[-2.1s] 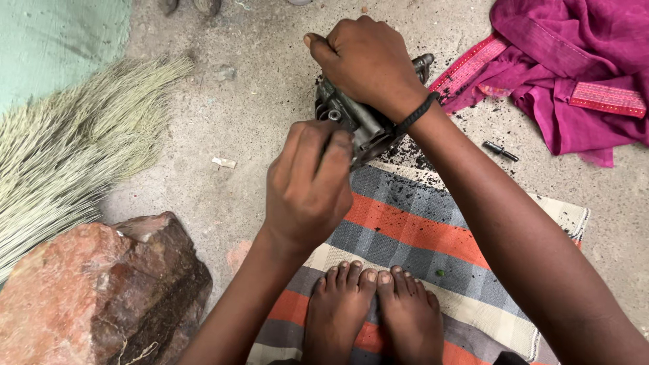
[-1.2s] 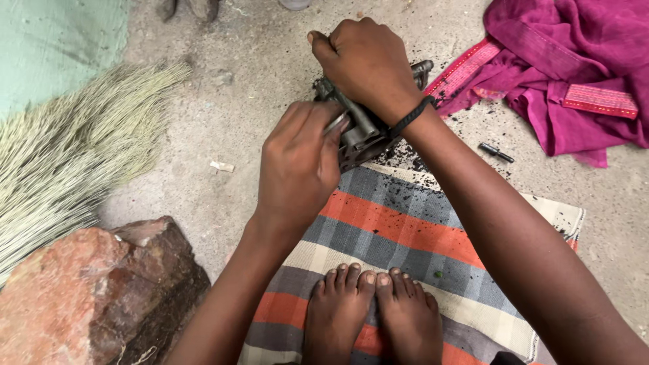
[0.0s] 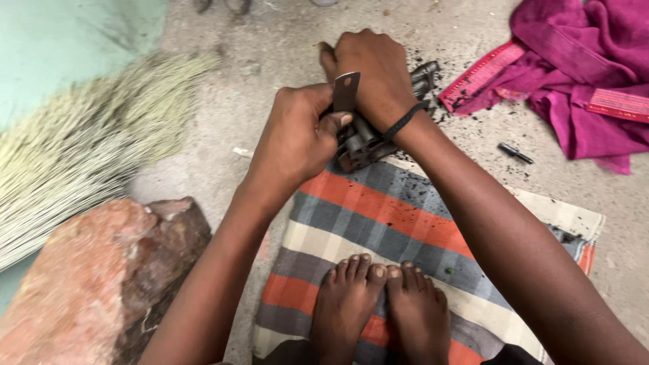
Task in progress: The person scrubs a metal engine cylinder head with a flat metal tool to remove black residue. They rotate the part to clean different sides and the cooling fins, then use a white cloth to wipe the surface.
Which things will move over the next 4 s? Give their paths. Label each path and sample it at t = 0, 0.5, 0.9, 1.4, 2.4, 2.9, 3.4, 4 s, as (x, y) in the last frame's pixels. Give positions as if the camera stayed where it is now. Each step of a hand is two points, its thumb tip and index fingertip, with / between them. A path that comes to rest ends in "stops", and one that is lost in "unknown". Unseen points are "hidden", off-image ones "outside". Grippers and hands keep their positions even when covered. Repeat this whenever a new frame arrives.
flat serrated metal blade: (344, 101) (322, 139) (316, 157) (313, 152) (257, 118) (322, 136) (335, 148) hidden
left hand: (337, 120)/(337, 117) (331, 135)/(331, 134) (322, 136)/(319, 138) (333, 135)/(330, 136) (267, 104)/(263, 107) (329, 134)/(325, 120) (337, 134)/(336, 133) (338, 133)/(336, 125)

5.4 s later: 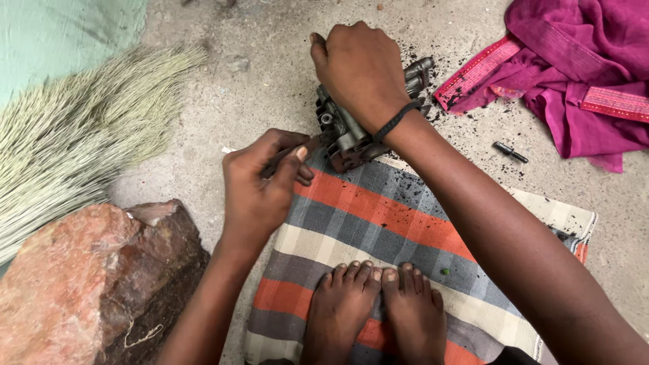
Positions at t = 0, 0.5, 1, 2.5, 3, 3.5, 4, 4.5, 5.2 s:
finned metal engine cylinder: (369, 109) (366, 108) (363, 109) (362, 112) (366, 110) (367, 112) (366, 112) (385, 117) (423, 99)
flat serrated metal blade: (296, 154) (298, 151) (306, 148) (301, 158) (307, 153) (300, 159) (309, 147) (267, 144) (363, 132)
left hand: (300, 151)/(309, 145) (304, 143)/(309, 140) (299, 151)/(302, 152) (290, 171)/(295, 161) (302, 154)/(300, 157) (294, 163)/(286, 169) (281, 142)/(286, 140) (269, 150)/(266, 151) (355, 139)/(347, 140)
right hand: (312, 36)/(339, 60) (306, 44)/(329, 64) (304, 51)/(325, 65) (299, 57)/(327, 70) (304, 64)/(332, 75) (308, 62)/(336, 74) (303, 66)/(331, 73) (342, 52)/(357, 67) (419, 18)/(428, 50)

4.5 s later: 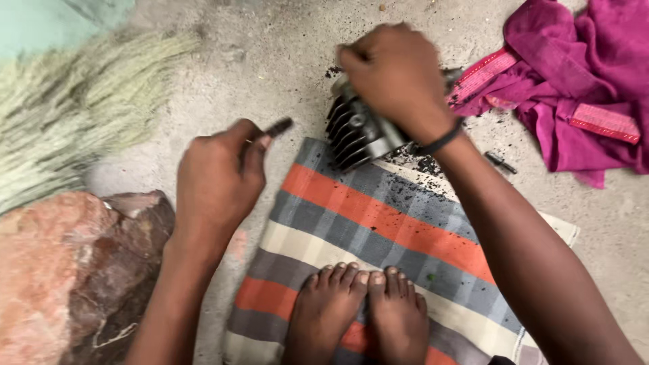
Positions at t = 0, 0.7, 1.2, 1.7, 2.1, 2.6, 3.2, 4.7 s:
finned metal engine cylinder: (381, 116) (419, 99) (421, 103) (425, 99) (427, 101) (427, 97) (422, 93) (420, 95)
flat serrated metal blade: (266, 135) (362, 127) (393, 135) (394, 108) (396, 121) (411, 95) hidden (403, 106)
left hand: (268, 141)/(265, 142) (354, 134)/(346, 135) (375, 150)/(377, 147) (380, 116)/(375, 117) (381, 135)/(387, 127) (396, 113)/(395, 115) (388, 137)/(390, 133) (384, 139)/(385, 125)
right hand: (344, 49)/(356, 65) (420, 21)/(426, 53) (418, 25)/(433, 59) (418, 22)/(430, 54) (419, 24)/(435, 56) (411, 25)/(422, 55) (418, 20)/(433, 44) (409, 20)/(420, 46)

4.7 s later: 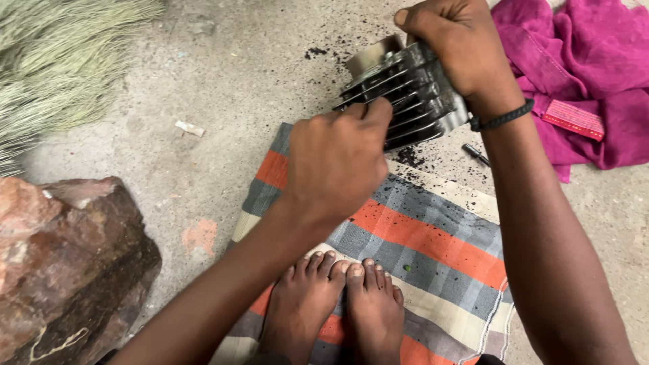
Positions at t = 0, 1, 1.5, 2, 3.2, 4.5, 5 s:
finned metal engine cylinder: (404, 95) (402, 90) (394, 86) (395, 88) (399, 96) (394, 95) (392, 93)
flat serrated metal blade: (391, 105) (382, 99) (378, 103) (380, 99) (365, 103) (350, 85) (350, 97)
left hand: (369, 138)/(372, 124) (376, 104)/(370, 112) (377, 109)/(374, 124) (380, 106)/(377, 118) (371, 110)/(365, 105) (358, 88)/(350, 97) (355, 103)/(351, 111)
right hand: (401, 15)/(409, 45) (409, 11)/(417, 49) (412, 5)/(416, 52) (415, 5)/(415, 51) (417, 10)/(418, 59) (408, 8)/(409, 57) (403, 8)/(405, 55)

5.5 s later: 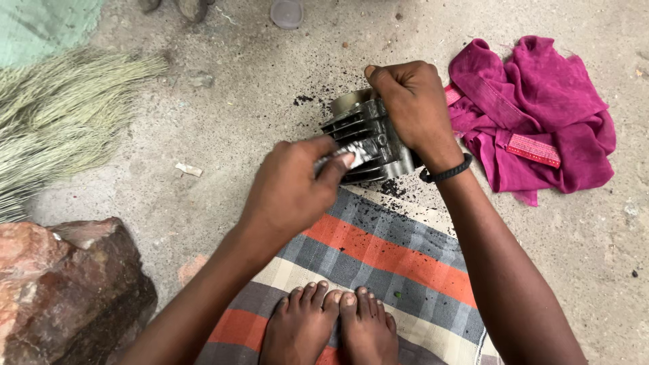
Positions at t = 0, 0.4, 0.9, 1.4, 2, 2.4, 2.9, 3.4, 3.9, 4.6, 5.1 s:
finned metal engine cylinder: (369, 138) (367, 135) (360, 131) (376, 129) (380, 130) (389, 128) (429, 114) (461, 79) (461, 76) (462, 73) (454, 76)
flat serrated metal blade: (343, 157) (346, 154) (371, 161) (336, 153) (321, 116) (323, 100) (260, 83) (399, 38) (412, 41) (426, 47) (410, 39)
left hand: (344, 156)/(335, 162) (344, 162)/(334, 169) (362, 160)/(346, 169) (335, 157)/(321, 145) (322, 104)/(321, 109) (342, 113)/(338, 108) (273, 84)/(276, 96) (413, 47)/(408, 43) (430, 43)/(428, 46) (441, 46)/(441, 45) (426, 46)/(426, 46)
right hand: (369, 69)/(370, 100) (370, 67)/(370, 100) (366, 67)/(373, 104) (398, 59)/(397, 99) (419, 65)/(413, 106) (430, 60)/(423, 109) (504, 40)/(480, 86) (517, 1)/(500, 68) (521, 6)/(500, 66) (522, 5)/(502, 62) (506, 6)/(493, 66)

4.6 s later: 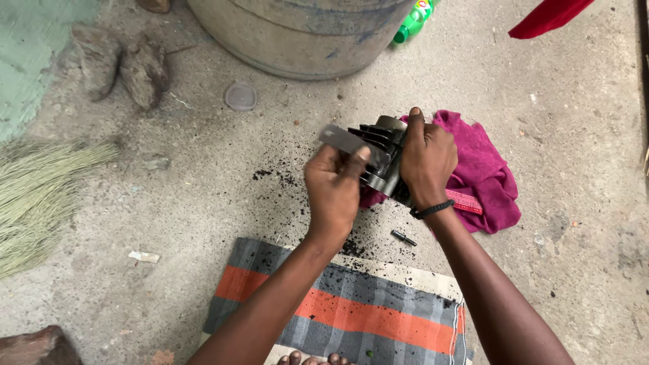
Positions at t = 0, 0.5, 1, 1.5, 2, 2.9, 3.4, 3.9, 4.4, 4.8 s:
finned metal engine cylinder: (383, 158) (378, 162) (368, 164) (358, 165) (360, 159) (353, 164) (354, 163) (355, 165) (357, 160) (361, 161)
flat serrated metal blade: (353, 148) (339, 141) (319, 141) (306, 143) (304, 137) (296, 141) (294, 141) (296, 141) (299, 144) (295, 146)
left hand: (364, 148)/(364, 146) (353, 146)/(353, 146) (333, 146)/(333, 145) (321, 150)/(319, 148) (317, 142)/(313, 145) (311, 148)/(308, 147) (309, 146)/(306, 146) (307, 143)/(304, 145) (309, 149)/(306, 150) (308, 151)/(305, 151)
right hand: (417, 111)/(411, 149) (406, 113)/(406, 154) (378, 111)/(388, 149) (356, 109)/(370, 145) (357, 106)/(372, 136) (347, 112)/(359, 136) (348, 108)/(358, 138) (346, 110)/(356, 139) (346, 105)/(354, 132) (355, 111)/(366, 126)

